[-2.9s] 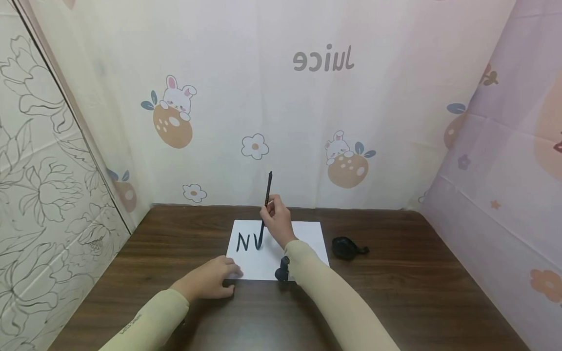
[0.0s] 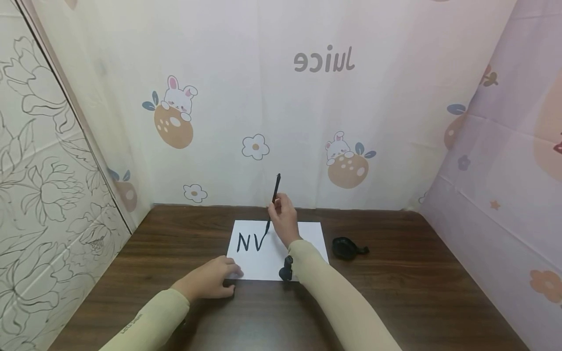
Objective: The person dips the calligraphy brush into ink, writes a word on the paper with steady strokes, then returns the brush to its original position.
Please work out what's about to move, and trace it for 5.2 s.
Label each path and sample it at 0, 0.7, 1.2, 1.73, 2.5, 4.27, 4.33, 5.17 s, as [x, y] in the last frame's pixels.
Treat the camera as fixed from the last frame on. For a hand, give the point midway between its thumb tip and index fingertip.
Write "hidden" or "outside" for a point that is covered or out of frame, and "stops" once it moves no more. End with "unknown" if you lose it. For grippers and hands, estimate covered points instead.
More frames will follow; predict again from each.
black calligraphy brush: [272, 205] [279, 199] [280, 201] [281, 203] [281, 205] [276, 213] [276, 213] [292, 200]
right hand: [279, 202] [286, 197] [288, 199] [287, 201] [287, 203] [283, 208] [283, 208] [299, 197]

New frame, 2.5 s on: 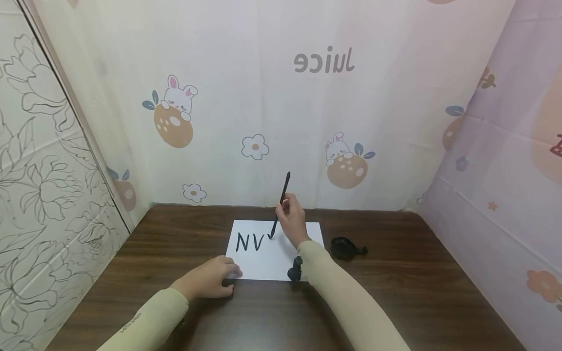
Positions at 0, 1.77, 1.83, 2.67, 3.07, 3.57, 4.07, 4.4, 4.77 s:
black calligraphy brush: [280, 205] [276, 213] [276, 213] [291, 200] [291, 201] [291, 203] stops
right hand: [287, 203] [282, 208] [282, 208] [299, 197] [300, 198] [299, 201] stops

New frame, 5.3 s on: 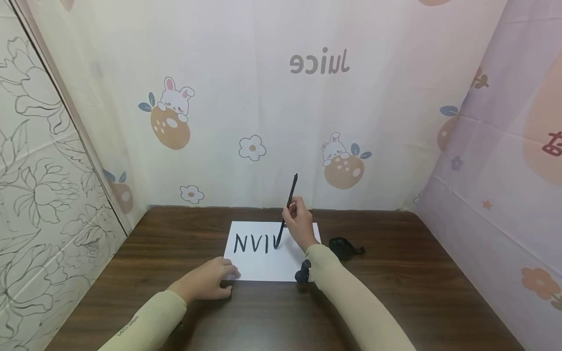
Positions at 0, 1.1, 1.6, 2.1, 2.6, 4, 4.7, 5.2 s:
black calligraphy brush: [286, 211] [285, 211] [292, 203] [293, 203] [293, 204] [299, 207] [296, 210] [292, 212]
right hand: [293, 207] [293, 206] [299, 200] [300, 201] [300, 202] [307, 204] [303, 207] [298, 208]

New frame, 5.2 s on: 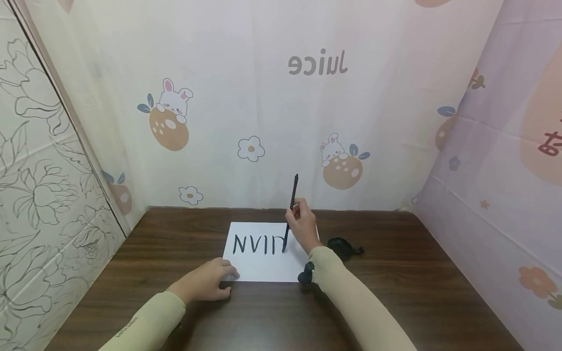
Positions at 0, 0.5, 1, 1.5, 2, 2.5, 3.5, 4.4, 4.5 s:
black calligraphy brush: [291, 213] [286, 214] [284, 214] [286, 210] [296, 204] [305, 202] [304, 205] [303, 211] [303, 211]
right hand: [297, 209] [293, 210] [291, 210] [294, 207] [305, 200] [313, 199] [312, 203] [311, 207] [311, 208]

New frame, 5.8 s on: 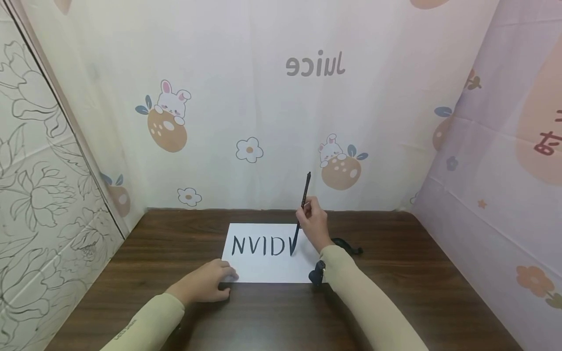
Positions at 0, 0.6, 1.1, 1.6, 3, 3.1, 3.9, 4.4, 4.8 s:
black calligraphy brush: [300, 214] [307, 208] [312, 204] [314, 205] [310, 212] [309, 212] [306, 217] [308, 215] [314, 208]
right hand: [309, 208] [315, 203] [321, 201] [323, 202] [318, 209] [317, 209] [314, 214] [316, 211] [325, 204]

